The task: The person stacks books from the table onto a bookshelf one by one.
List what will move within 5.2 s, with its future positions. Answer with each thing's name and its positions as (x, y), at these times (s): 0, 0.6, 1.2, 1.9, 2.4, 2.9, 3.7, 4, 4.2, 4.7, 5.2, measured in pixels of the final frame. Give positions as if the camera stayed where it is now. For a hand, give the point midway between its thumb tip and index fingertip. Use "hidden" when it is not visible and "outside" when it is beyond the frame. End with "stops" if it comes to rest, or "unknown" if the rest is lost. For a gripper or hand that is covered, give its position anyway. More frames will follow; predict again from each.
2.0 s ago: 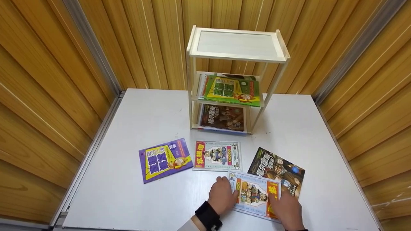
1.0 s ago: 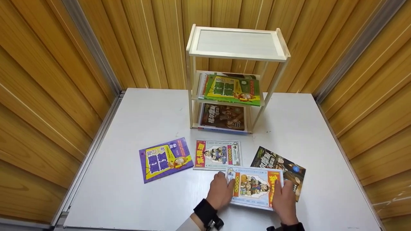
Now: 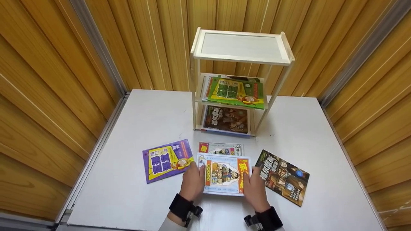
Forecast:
light blue cartoon book with orange title: (223, 175) (225, 178) (224, 167) (228, 122) (229, 115) (228, 118) stops
left hand: (205, 168) (208, 171) (209, 158) (215, 121) (217, 114) unknown
right hand: (250, 172) (254, 176) (251, 168) (253, 130) (254, 118) (252, 116) (246, 130) (246, 133) (244, 137) (245, 148) (245, 162)

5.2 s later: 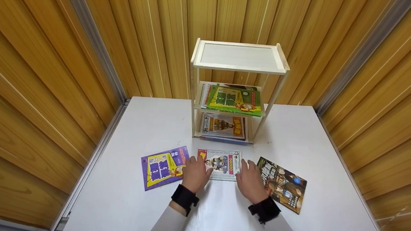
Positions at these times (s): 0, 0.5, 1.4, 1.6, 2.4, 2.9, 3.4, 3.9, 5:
left hand: (210, 165) (202, 171) (201, 171) (202, 171) (206, 171) (204, 169) (205, 170) (204, 167) (207, 169)

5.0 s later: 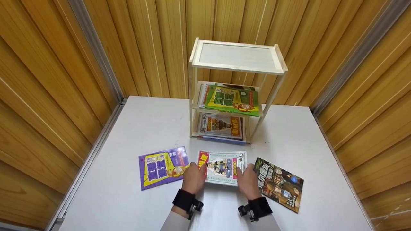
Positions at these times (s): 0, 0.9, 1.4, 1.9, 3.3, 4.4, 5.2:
pale green cartoon book with red title: (222, 167) (224, 143) (223, 124) (223, 122) (222, 126) stops
left hand: (205, 169) (208, 143) (209, 123) (210, 117) (222, 146) (223, 172) (238, 172)
right hand: (245, 169) (247, 145) (246, 124) (243, 120) (242, 153) (249, 178) (286, 187)

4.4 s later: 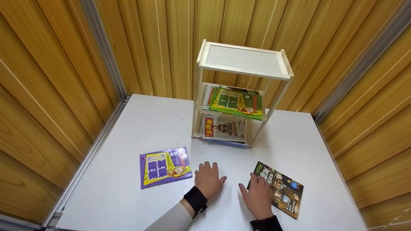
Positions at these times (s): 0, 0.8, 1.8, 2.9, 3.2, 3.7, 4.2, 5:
dark illustrated book: (277, 189) (277, 189) (277, 189) (282, 188) (283, 189) (283, 186) (284, 188) (246, 174)
left hand: (224, 174) (239, 175) (254, 182) (260, 186) (257, 183) (255, 178) (249, 180) (212, 171)
right hand: (250, 181) (286, 192) (301, 209) (294, 205) (295, 203) (299, 199) (292, 199) (256, 181)

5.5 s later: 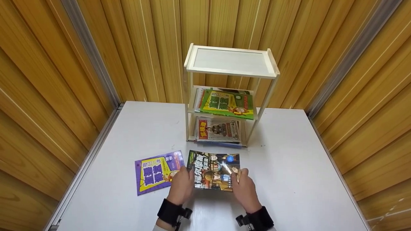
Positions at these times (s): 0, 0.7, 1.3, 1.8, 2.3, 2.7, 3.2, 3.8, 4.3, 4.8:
dark illustrated book: (213, 171) (216, 158) (224, 132) (227, 108) (227, 99) stops
left hand: (195, 172) (196, 162) (202, 135) (210, 112) (212, 104) (210, 95) (211, 101) (215, 118) stops
right hand: (239, 177) (243, 163) (250, 137) (254, 114) (250, 103) (251, 104) (247, 114) (243, 124) (243, 122) (243, 120)

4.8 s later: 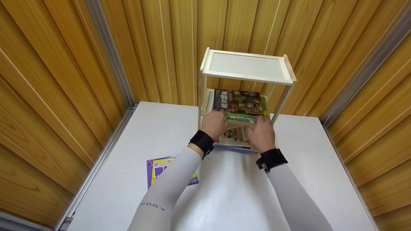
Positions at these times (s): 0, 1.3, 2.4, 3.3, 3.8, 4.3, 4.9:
purple and yellow book: (161, 169) (161, 169) (161, 169) (161, 169) (161, 169) (182, 174) (182, 179)
left hand: (228, 120) (213, 173) (211, 184) (159, 183) stops
right hand: (256, 126) (242, 178) (241, 186) (212, 177) (195, 175) stops

